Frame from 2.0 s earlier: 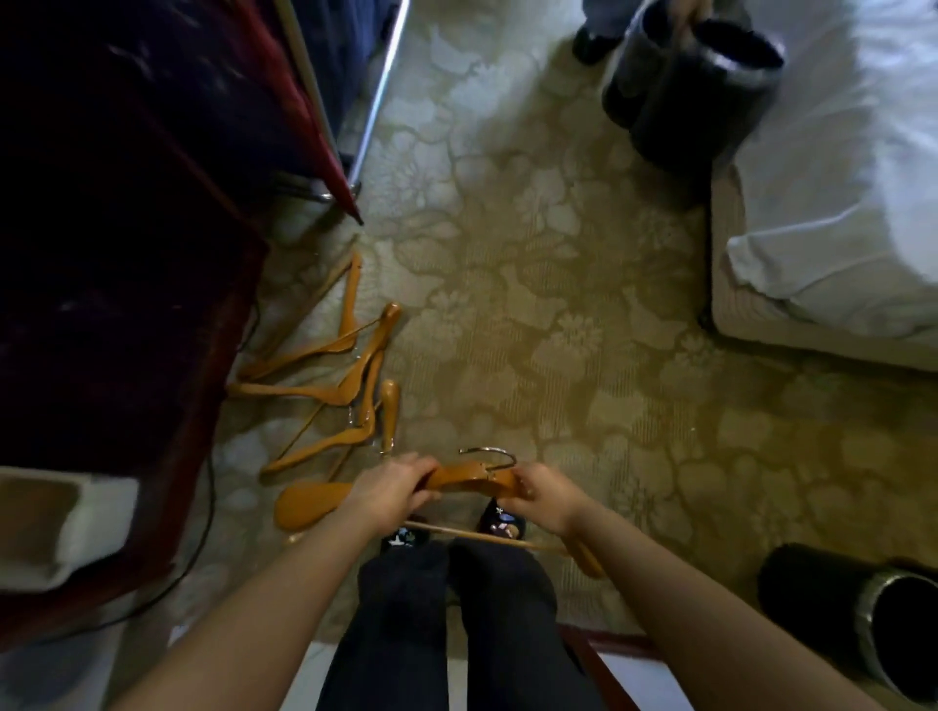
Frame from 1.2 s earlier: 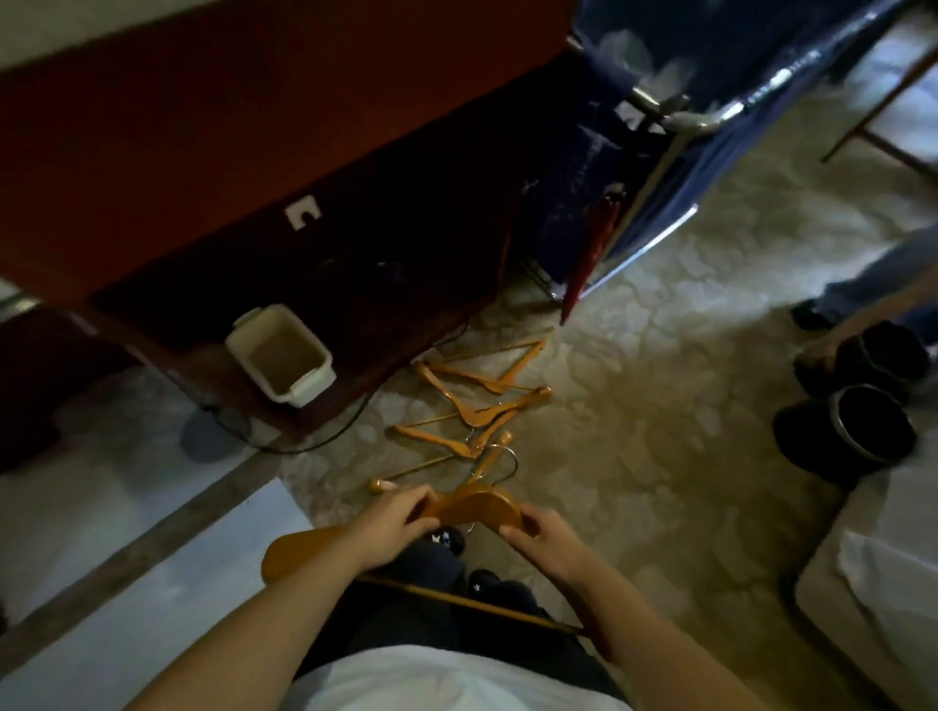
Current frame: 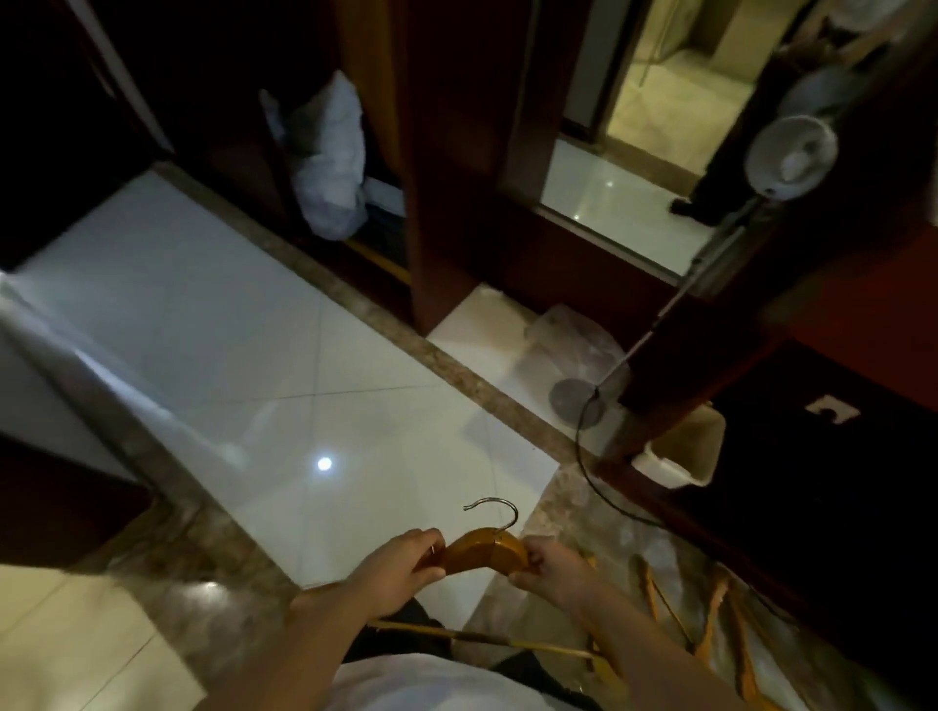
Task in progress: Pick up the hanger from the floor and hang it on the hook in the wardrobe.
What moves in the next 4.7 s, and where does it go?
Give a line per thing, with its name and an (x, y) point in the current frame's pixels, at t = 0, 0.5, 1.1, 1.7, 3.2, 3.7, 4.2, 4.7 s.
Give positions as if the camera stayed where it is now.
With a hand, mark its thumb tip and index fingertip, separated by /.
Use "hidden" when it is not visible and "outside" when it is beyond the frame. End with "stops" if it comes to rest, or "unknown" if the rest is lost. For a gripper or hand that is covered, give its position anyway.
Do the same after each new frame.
wooden hanger with wide shoulders: (485, 550) (286, 353) (236, 151) outside outside outside outside outside
left hand: (446, 568)/(449, 553) (265, 387)/(266, 380) (217, 189)/(216, 187) outside outside outside outside outside
right hand: (508, 577)/(505, 566) (325, 379)/(326, 373) (268, 186)/(269, 185) outside outside outside outside outside

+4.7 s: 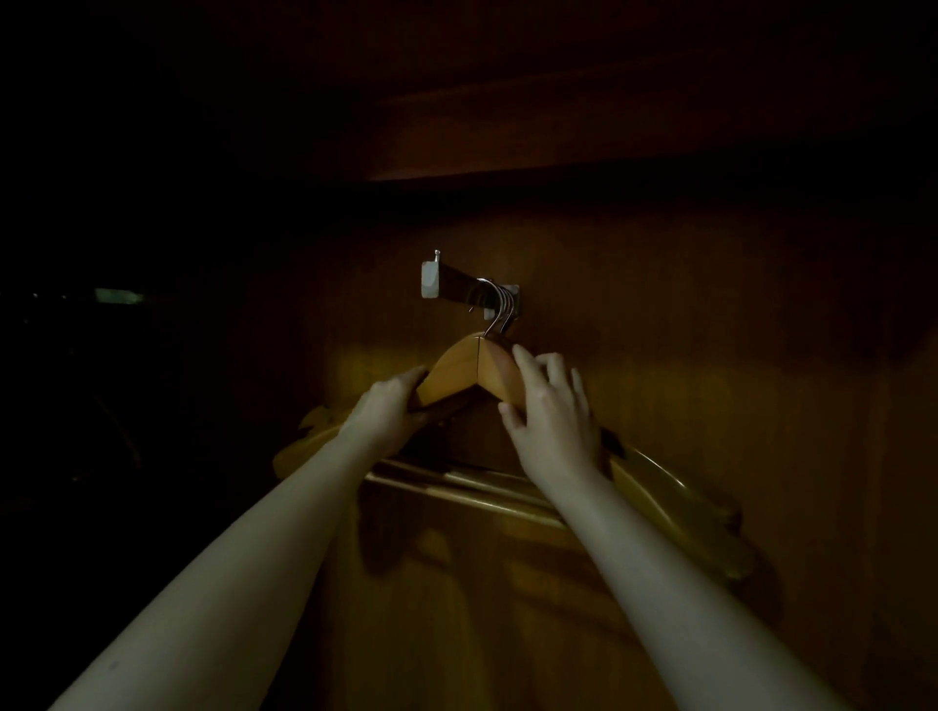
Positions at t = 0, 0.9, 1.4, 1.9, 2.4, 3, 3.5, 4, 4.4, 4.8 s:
wooden hanger with wide shoulders: (478, 362) (474, 362) (429, 381) (429, 381) hidden hidden hidden hidden hidden hidden
left hand: (433, 411)/(427, 360) (420, 417)/(418, 381) outside unknown
right hand: (503, 397)/(516, 336) (513, 406)/(526, 352) outside unknown

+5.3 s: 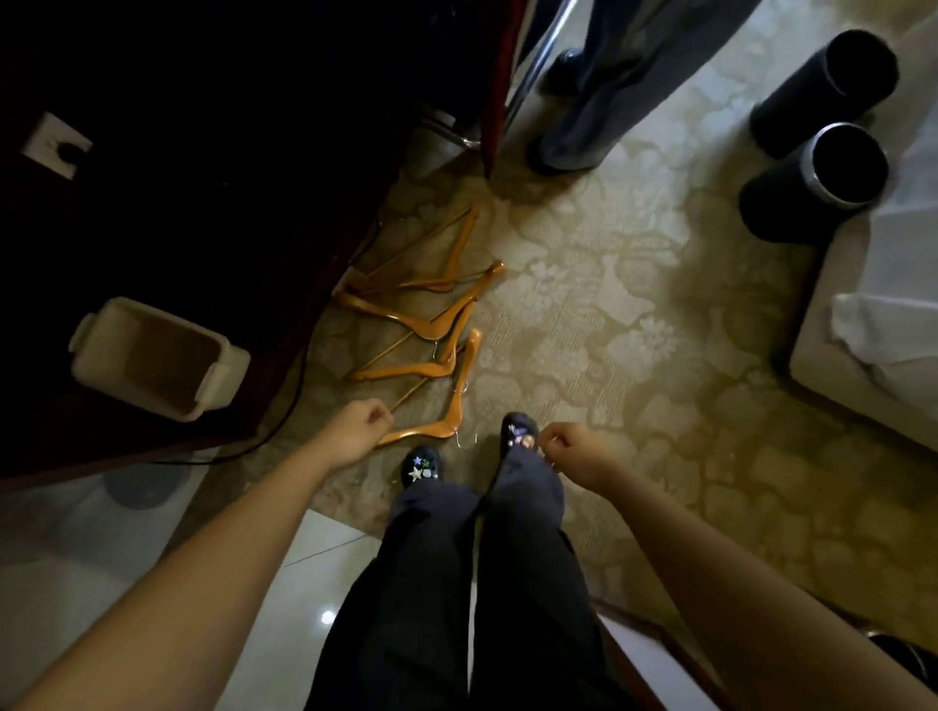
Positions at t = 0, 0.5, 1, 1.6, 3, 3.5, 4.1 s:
wooden hanger with wide shoulders: (432, 330) (432, 330) (432, 331) (442, 336) (457, 310) (460, 308) (440, 334)
left hand: (391, 418)/(395, 424) (427, 347)/(421, 345) (417, 320)/(407, 303) (424, 315)/(420, 302) (405, 316)/(404, 316) (411, 298)/(409, 259) (378, 389)/(361, 361)
right hand: (546, 444)/(542, 460) (509, 346)/(503, 351) (473, 305)/(485, 299) (469, 283)/(471, 285) (452, 306)/(456, 295) (448, 303)/(446, 286) (445, 331)/(412, 288)

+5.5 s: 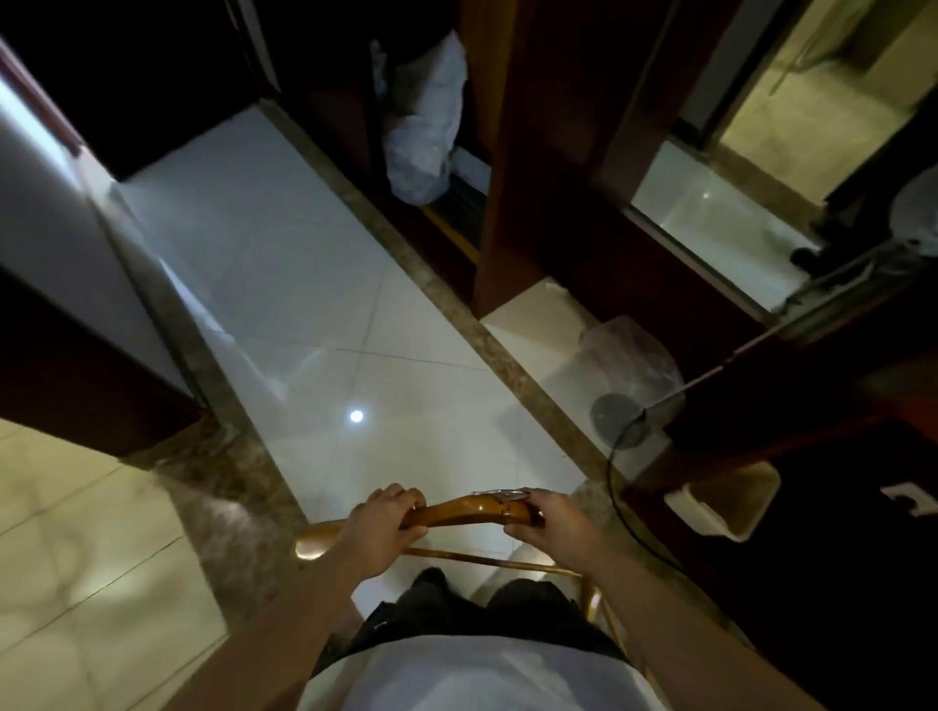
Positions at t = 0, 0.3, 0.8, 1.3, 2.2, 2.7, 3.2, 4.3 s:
wooden hanger with wide shoulders: (481, 509) (411, 442) (338, 258) (323, 98) outside outside outside outside
left hand: (427, 519)/(429, 500) (363, 466)/(363, 452) (295, 279)/(295, 273) (283, 110)/(285, 111) outside outside outside outside
right hand: (504, 526)/(504, 509) (435, 452)/(428, 439) (354, 260)/(345, 253) (332, 102)/(328, 97) outside outside outside outside

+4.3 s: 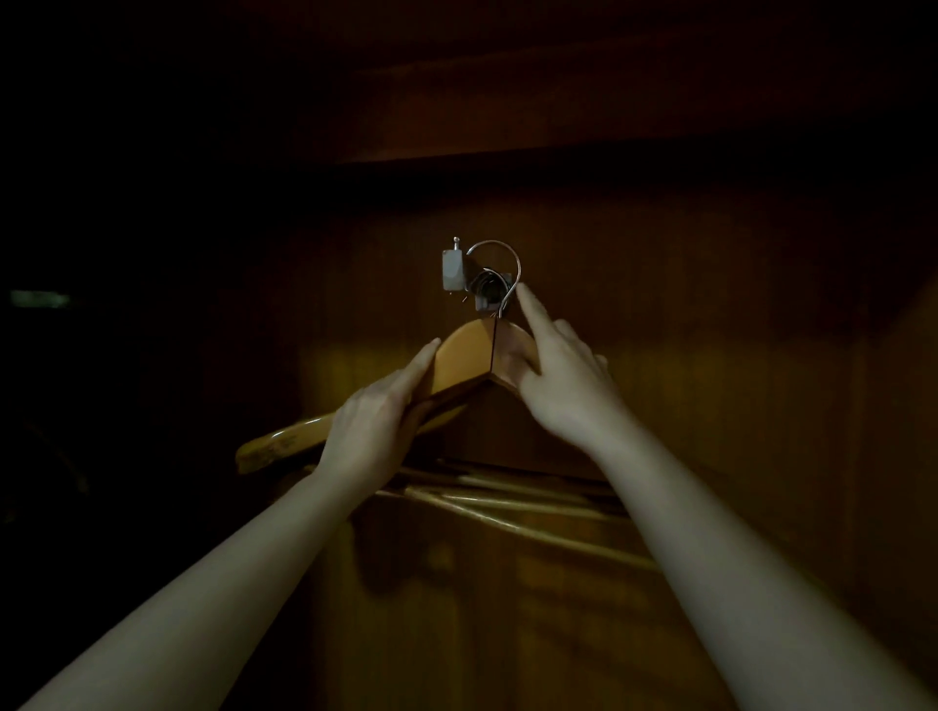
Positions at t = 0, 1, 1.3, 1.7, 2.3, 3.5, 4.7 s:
wooden hanger with wide shoulders: (491, 350) (480, 375) (486, 375) (489, 367) (488, 358) (477, 376) (435, 433)
left hand: (428, 399)/(430, 328) (431, 430)/(426, 369) (413, 430)/(410, 378) (409, 427)/(403, 375) (414, 394)/(400, 357) (394, 439)/(404, 387) outside
right hand: (501, 353)/(519, 272) (478, 355)/(506, 269) (492, 422)/(518, 313) (498, 416)/(521, 327) (537, 425)/(548, 358) (526, 440)/(552, 359) outside

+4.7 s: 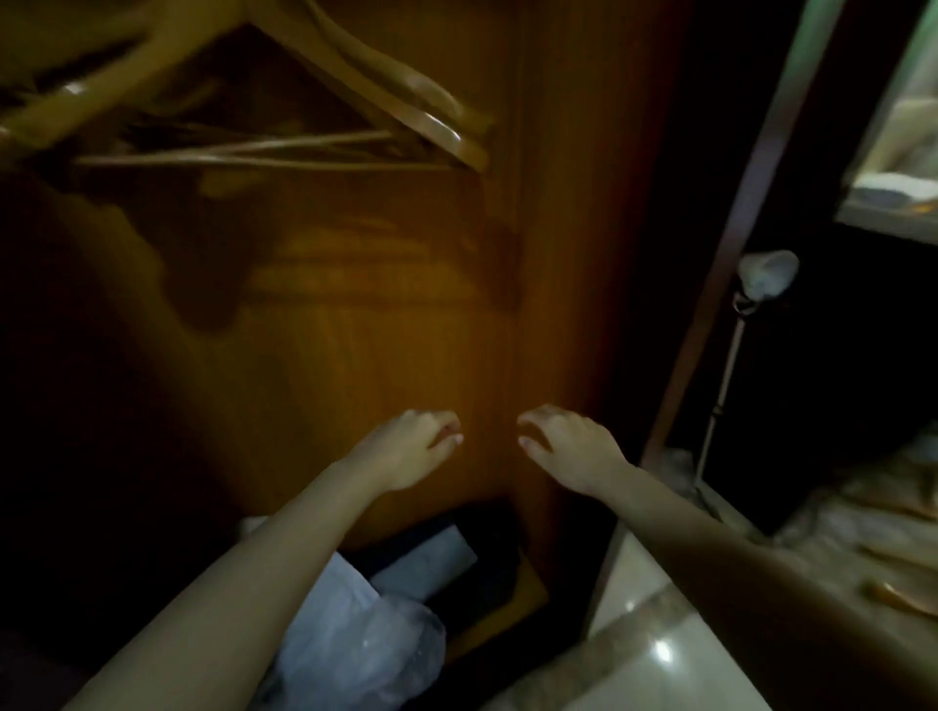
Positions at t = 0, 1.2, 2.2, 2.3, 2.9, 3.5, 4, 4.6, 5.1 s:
left hand: (461, 434)/(461, 432) outside outside outside outside outside outside (937, 560)/(927, 549) outside
right hand: (518, 434)/(515, 412) outside outside outside outside outside outside outside outside

